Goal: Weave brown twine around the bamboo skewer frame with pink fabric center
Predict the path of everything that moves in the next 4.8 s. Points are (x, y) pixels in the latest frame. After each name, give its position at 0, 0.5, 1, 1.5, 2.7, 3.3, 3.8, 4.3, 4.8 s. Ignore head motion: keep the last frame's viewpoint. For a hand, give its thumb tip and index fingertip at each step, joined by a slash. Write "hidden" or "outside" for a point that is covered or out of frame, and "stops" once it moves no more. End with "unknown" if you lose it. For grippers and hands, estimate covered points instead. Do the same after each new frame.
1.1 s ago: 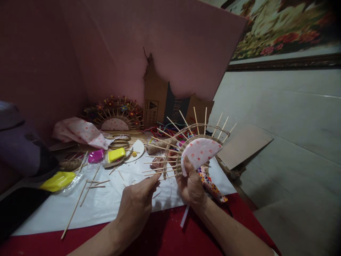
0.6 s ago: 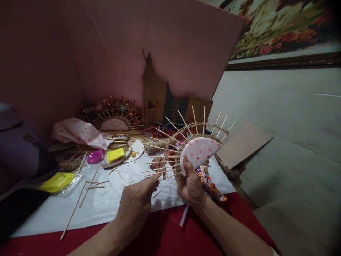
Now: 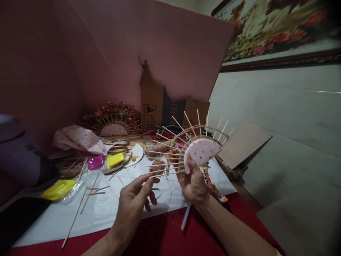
bamboo skewer frame with pink fabric center: (198, 150) (197, 149) (196, 150) (191, 152) (186, 155) (185, 155) (182, 156) stops
left hand: (153, 180)/(157, 176) (151, 175)/(157, 181) (151, 175)/(155, 182) (156, 179)/(156, 182) (158, 180)/(159, 180) (145, 173)/(155, 169) (151, 177)/(159, 171) stops
right hand: (186, 156)/(184, 153) (184, 158)/(182, 153) (183, 159)/(182, 154) (180, 161)/(174, 157) (174, 165)/(168, 159) (175, 165)/(170, 163) (172, 169)/(166, 164) stops

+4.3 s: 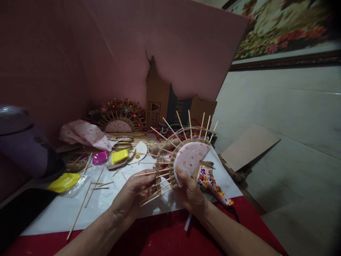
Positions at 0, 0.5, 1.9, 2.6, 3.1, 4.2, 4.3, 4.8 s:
bamboo skewer frame with pink fabric center: (188, 156) (188, 156) (183, 157) (182, 158) (180, 160) (174, 165) stops
left hand: (158, 175)/(164, 172) (157, 176)/(164, 170) (140, 162)/(151, 160) (137, 160)/(148, 158) (133, 158)/(139, 153) (147, 176)/(149, 173) (148, 176)/(148, 173) (142, 167)/(148, 161)
right hand: (177, 169)/(173, 166) (177, 167)/(171, 165) (174, 172)/(168, 169) (173, 174)/(168, 173) (174, 178)/(162, 173) (171, 184)/(159, 188) (171, 185)/(159, 189) (170, 188)/(160, 192)

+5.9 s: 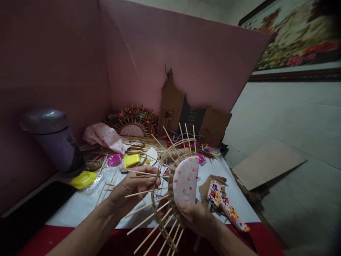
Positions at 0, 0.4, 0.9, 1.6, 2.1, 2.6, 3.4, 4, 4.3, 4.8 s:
left hand: (157, 181)/(158, 173) (154, 180)/(159, 166) (155, 183)/(161, 175) (153, 182)/(158, 173) (153, 182)/(160, 173) (164, 188)/(169, 181) (164, 181)/(161, 188) (148, 165)/(145, 168) (144, 163)/(140, 169) (146, 169)/(143, 170)
right hand: (180, 206)/(167, 200) (180, 207)/(165, 199) (180, 208)/(167, 204) (180, 208)/(166, 204) (180, 208)/(163, 202) (183, 203)/(170, 204) (186, 205)/(171, 201) (184, 205)/(166, 197) (181, 198)/(168, 197) (182, 206)/(169, 199)

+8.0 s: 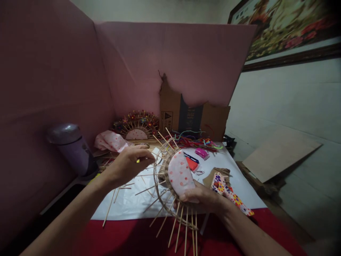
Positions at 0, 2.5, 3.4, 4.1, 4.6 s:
bamboo skewer frame with pink fabric center: (178, 177) (181, 179) (178, 181) (179, 183) (178, 184)
left hand: (153, 160)/(155, 163) (156, 159)/(153, 164) (151, 160)/(143, 164) (151, 166)/(152, 167) (151, 161)/(153, 162)
right hand: (183, 200)/(176, 192) (192, 208)/(183, 202) (189, 211)/(174, 198) (191, 216)/(176, 200) (190, 217)/(176, 201)

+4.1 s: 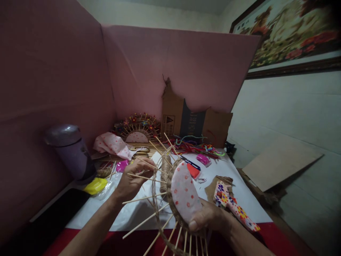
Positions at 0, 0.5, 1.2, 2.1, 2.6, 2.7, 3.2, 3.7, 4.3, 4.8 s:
bamboo skewer frame with pink fabric center: (182, 192) (181, 193) (181, 192) (182, 188) (182, 190) (183, 190) (192, 192) (196, 192) (218, 189) (216, 189)
spool of brown twine: (166, 174) (166, 174) (166, 174) (166, 174) (166, 174) (166, 174) (166, 174) (166, 174) (167, 174) (154, 157)
left hand: (154, 173)/(154, 174) (153, 168)/(155, 169) (153, 169)/(155, 169) (148, 174)/(157, 165) (153, 171)/(158, 167) (153, 171)/(160, 167) (162, 175)/(168, 162) (180, 190)/(184, 177) (170, 169)/(162, 162) (154, 143)/(152, 143)
right hand: (196, 231)/(179, 211) (194, 232)/(179, 212) (194, 227)/(176, 209) (190, 216)/(177, 202) (192, 190)/(180, 181) (196, 178)/(180, 177) (191, 170)/(185, 177) (198, 170)/(189, 174) (218, 164)/(210, 161) (217, 166)/(206, 162)

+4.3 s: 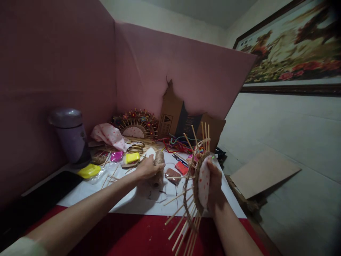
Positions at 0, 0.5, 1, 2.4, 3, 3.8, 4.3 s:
bamboo skewer frame with pink fabric center: (202, 182) (200, 182) (206, 181) (212, 176) (207, 176) (205, 176) (209, 176)
spool of brown twine: (159, 167) (149, 151) (156, 140) (159, 138) stops
left hand: (162, 163)/(155, 157) (150, 137)/(148, 138) (163, 147)/(163, 143) (188, 30)/(182, 36) (163, 134)/(162, 134) (173, 68)/(171, 69) unknown
right hand: (205, 160)/(198, 158) (204, 162)/(195, 158) (211, 160)/(203, 156) (220, 157)/(213, 153) (214, 157)/(207, 153) (210, 158)/(204, 154) (216, 158)/(210, 153)

